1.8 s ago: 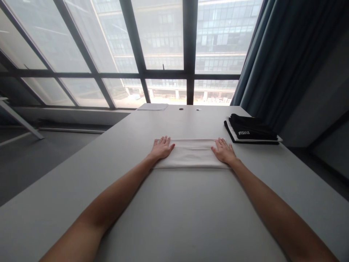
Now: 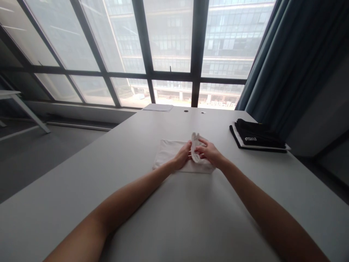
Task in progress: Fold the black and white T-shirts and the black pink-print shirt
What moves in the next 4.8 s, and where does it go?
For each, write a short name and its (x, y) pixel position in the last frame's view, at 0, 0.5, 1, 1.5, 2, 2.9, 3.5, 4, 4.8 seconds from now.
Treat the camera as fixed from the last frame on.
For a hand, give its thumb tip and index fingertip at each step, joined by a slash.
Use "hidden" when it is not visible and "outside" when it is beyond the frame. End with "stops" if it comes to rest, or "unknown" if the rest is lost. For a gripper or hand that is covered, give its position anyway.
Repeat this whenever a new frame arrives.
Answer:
white T-shirt: (187, 156) (185, 157) (176, 156) (175, 156) (177, 157) (177, 157) (175, 157) (174, 157) (240, 134)
left hand: (193, 142)/(195, 140) (195, 148)/(193, 137) (169, 151)/(169, 137) (163, 142)/(161, 133) (172, 150)/(170, 141) (179, 152)/(178, 143) (165, 144)/(165, 139) (166, 154)/(162, 143) (227, 131)/(227, 119)
right hand: (196, 149)/(197, 140) (198, 168)/(198, 152) (196, 171)/(186, 157) (189, 175)/(183, 163) (186, 179)/(181, 167) (186, 150)/(190, 142) (194, 155)/(194, 147) (190, 154)/(194, 151) (260, 135)/(257, 123)

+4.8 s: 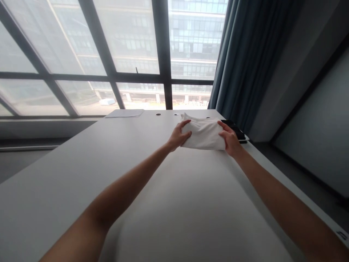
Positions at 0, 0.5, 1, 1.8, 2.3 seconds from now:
white T-shirt: (203, 134) (228, 119) (223, 126) (222, 130) (222, 130)
left hand: (191, 133)/(190, 121) (220, 123)/(215, 112) (218, 127)/(214, 119) (167, 184)/(169, 169) (167, 186)/(170, 170)
right hand: (219, 133)/(217, 122) (240, 120)/(238, 114) (239, 127)/(237, 125) (169, 182)/(167, 168) unknown

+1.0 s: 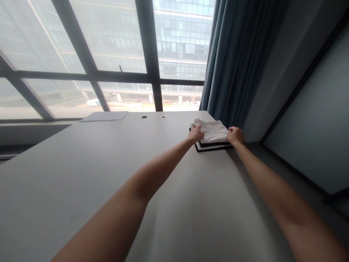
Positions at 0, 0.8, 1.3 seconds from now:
white T-shirt: (212, 131) (208, 138) (208, 138)
left hand: (205, 132)/(201, 123) (141, 209)/(146, 187) (141, 211)/(146, 189)
right hand: (228, 132)/(226, 129) (143, 205)/(144, 186) unknown

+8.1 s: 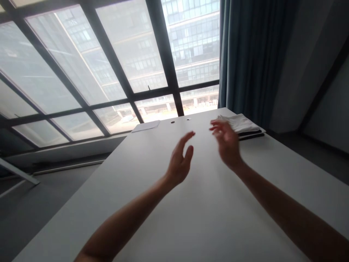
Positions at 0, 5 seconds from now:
left hand: (192, 151)/(192, 138) (198, 227)/(202, 220)

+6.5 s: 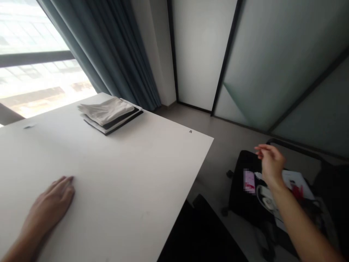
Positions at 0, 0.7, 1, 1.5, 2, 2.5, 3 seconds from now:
right hand: (259, 149)/(257, 147) (64, 185)/(57, 187) (62, 188)/(53, 190) (59, 188)/(54, 189) (58, 188)/(53, 190) (58, 189)/(53, 191) (53, 184)/(51, 185)

